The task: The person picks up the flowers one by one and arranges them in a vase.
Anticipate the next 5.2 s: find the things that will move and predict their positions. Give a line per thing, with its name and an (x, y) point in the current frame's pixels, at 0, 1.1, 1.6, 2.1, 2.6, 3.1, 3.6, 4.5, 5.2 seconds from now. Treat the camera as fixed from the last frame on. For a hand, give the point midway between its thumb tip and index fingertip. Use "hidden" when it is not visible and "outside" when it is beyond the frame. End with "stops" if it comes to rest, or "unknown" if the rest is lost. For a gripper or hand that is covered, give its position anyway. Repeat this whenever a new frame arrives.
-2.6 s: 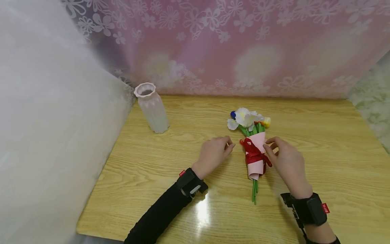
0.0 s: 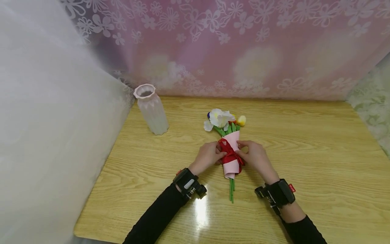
left hand: (226, 153) (223, 139) (224, 142) (226, 145) (227, 146) (224, 149) (215, 145) (187, 147) (220, 146)
right hand: (239, 147) (242, 161) (242, 162) (238, 163) (241, 159) (243, 160) (245, 161) (280, 157) (236, 152)

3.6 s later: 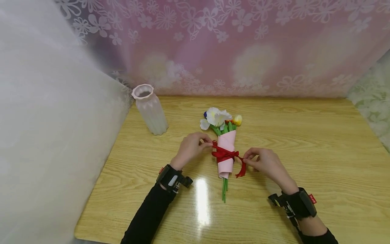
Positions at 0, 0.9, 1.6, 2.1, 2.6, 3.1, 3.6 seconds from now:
left hand: (214, 145) (187, 147) (220, 146) (224, 154) (220, 153) (217, 150) (213, 146)
right hand: (246, 160) (281, 155) (236, 152) (227, 157) (233, 157) (231, 156) (232, 151)

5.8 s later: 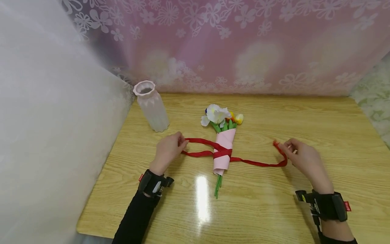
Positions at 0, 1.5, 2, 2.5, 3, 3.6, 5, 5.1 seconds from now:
left hand: (189, 144) (219, 146) (225, 145) (221, 147) (213, 142) (227, 151) (221, 147) (221, 148)
right hand: (281, 149) (237, 155) (232, 153) (239, 154) (250, 151) (233, 161) (239, 155) (233, 160)

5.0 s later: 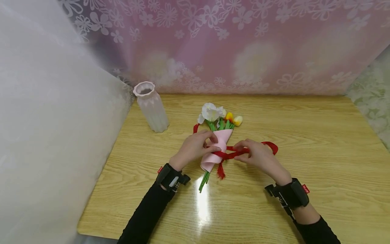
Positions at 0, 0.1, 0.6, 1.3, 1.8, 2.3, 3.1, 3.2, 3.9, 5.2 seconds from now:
red ribbon: (229, 155) (228, 156) (229, 147) (223, 139) (224, 144) (205, 148) (182, 150) stops
pink wrapping paper: (217, 150) (217, 150) (219, 152) (217, 151) (217, 151) (217, 151) (215, 150) (216, 150) (226, 156) (228, 158)
left hand: (220, 146) (220, 148) (227, 152) (190, 133) (222, 144) (167, 141) (207, 136) (212, 139) (196, 146) (217, 160)
right hand: (238, 154) (232, 159) (234, 146) (247, 143) (227, 145) (236, 146) (225, 142) (225, 140) (256, 150) (238, 158)

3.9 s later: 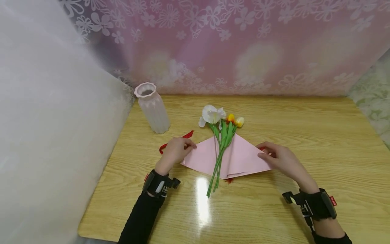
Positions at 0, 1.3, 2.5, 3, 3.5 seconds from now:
left hand: (198, 148) (218, 161) (175, 160) (174, 133) (147, 94)
right hand: (259, 152) (239, 160) (263, 166) (247, 138) (190, 106)

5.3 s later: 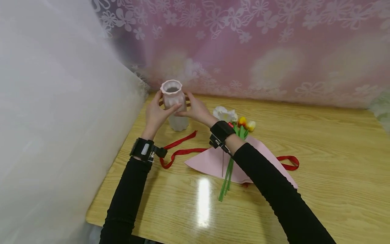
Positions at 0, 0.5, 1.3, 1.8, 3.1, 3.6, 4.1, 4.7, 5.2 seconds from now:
pale pink ribbed vase: (175, 106) (187, 107) (197, 115) (200, 117) stops
white flower with thin stem: (222, 115) (222, 115) (222, 115) (222, 115) (222, 115) (224, 116) (223, 116) (225, 115) (228, 102)
left hand: (176, 97) (189, 98) (200, 106) (204, 110) stops
right hand: (181, 102) (192, 104) (203, 111) (207, 114) (230, 128) (226, 137) (226, 138) (227, 136) (228, 127)

